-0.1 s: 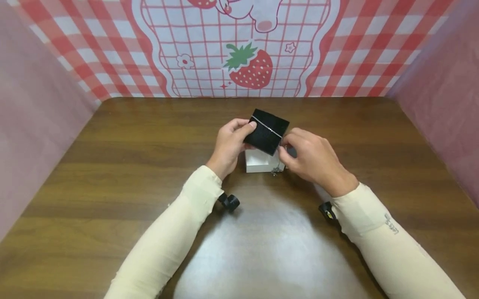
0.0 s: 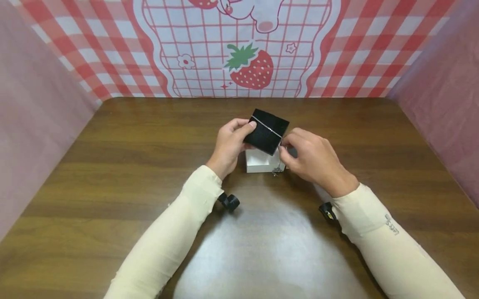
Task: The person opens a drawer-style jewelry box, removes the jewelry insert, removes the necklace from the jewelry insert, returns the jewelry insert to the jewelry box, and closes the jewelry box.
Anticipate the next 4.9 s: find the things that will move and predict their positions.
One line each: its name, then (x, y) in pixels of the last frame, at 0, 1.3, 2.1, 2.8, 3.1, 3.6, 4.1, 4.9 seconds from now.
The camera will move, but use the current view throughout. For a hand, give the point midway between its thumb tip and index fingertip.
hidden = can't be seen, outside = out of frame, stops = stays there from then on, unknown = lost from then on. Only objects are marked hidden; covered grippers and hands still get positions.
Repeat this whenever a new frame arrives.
black square jewelry insert: (266, 131) (266, 135) (268, 138) (269, 138) (269, 140) (267, 142) (265, 144) (264, 145)
silver chain necklace: (280, 141) (283, 138) (289, 132) (292, 135) (294, 136) (300, 141) (304, 142) (307, 140)
right hand: (287, 148) (293, 140) (301, 134) (305, 129) (309, 126) (316, 122) (320, 119) (328, 115)

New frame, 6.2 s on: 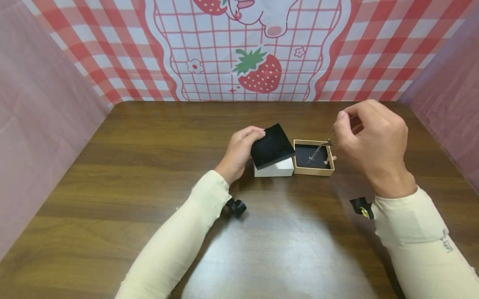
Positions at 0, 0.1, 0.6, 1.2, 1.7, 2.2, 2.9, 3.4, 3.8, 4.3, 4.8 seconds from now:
silver chain necklace: (326, 143) (325, 143) (333, 142) (344, 137) (353, 136) (357, 135) (365, 132) (378, 131) (370, 134) (376, 130) (372, 133)
right hand: (349, 115) (350, 115) (357, 111) (372, 106) (384, 102) (389, 103) (403, 98) (409, 94) (406, 96) (406, 98) (404, 101)

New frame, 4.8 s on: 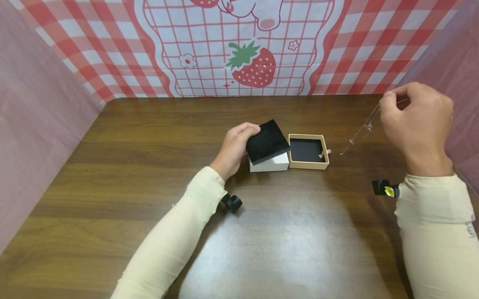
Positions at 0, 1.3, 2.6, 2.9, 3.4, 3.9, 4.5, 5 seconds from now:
silver chain necklace: (366, 126) (356, 137) (350, 145) (350, 146) (350, 147) (349, 148) stops
right hand: (396, 94) (381, 111) (374, 119) (372, 122) (372, 125) (371, 131) (371, 137) (369, 136)

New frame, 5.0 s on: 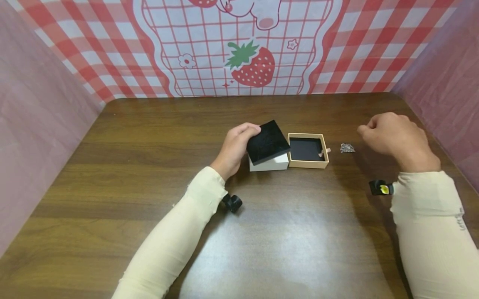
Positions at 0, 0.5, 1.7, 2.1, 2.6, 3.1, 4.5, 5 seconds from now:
black square jewelry insert: (268, 142) (268, 143) (268, 143) (268, 143) (268, 143) (268, 143) (272, 140) (286, 141)
left hand: (265, 131) (265, 130) (265, 130) (265, 131) (265, 131) (265, 130) (270, 127) (283, 127)
right hand: (368, 134) (367, 132) (357, 134) (351, 136) (344, 138) (338, 142) (327, 145) (326, 146)

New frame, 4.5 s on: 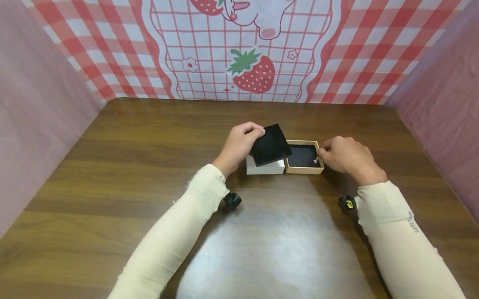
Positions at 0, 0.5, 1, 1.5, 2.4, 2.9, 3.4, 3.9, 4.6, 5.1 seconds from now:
black square jewelry insert: (270, 145) (284, 146) (289, 144) (295, 145) (300, 145) (301, 147) (304, 150) (306, 153) stops
left hand: (269, 132) (282, 132) (286, 133) (287, 136) (293, 139) (293, 143) (295, 146) (293, 151) stops

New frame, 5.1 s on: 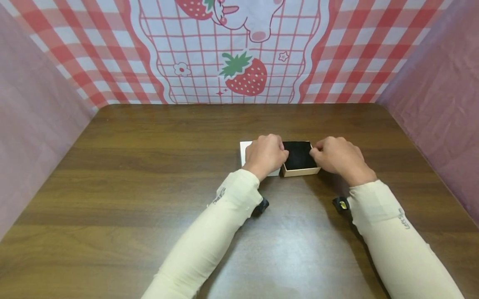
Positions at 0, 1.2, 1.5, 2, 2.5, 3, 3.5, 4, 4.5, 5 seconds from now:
left hand: (288, 153) (296, 152) (296, 153) (296, 151) (294, 144) (291, 143) (287, 140) (268, 138) (255, 142) (253, 144)

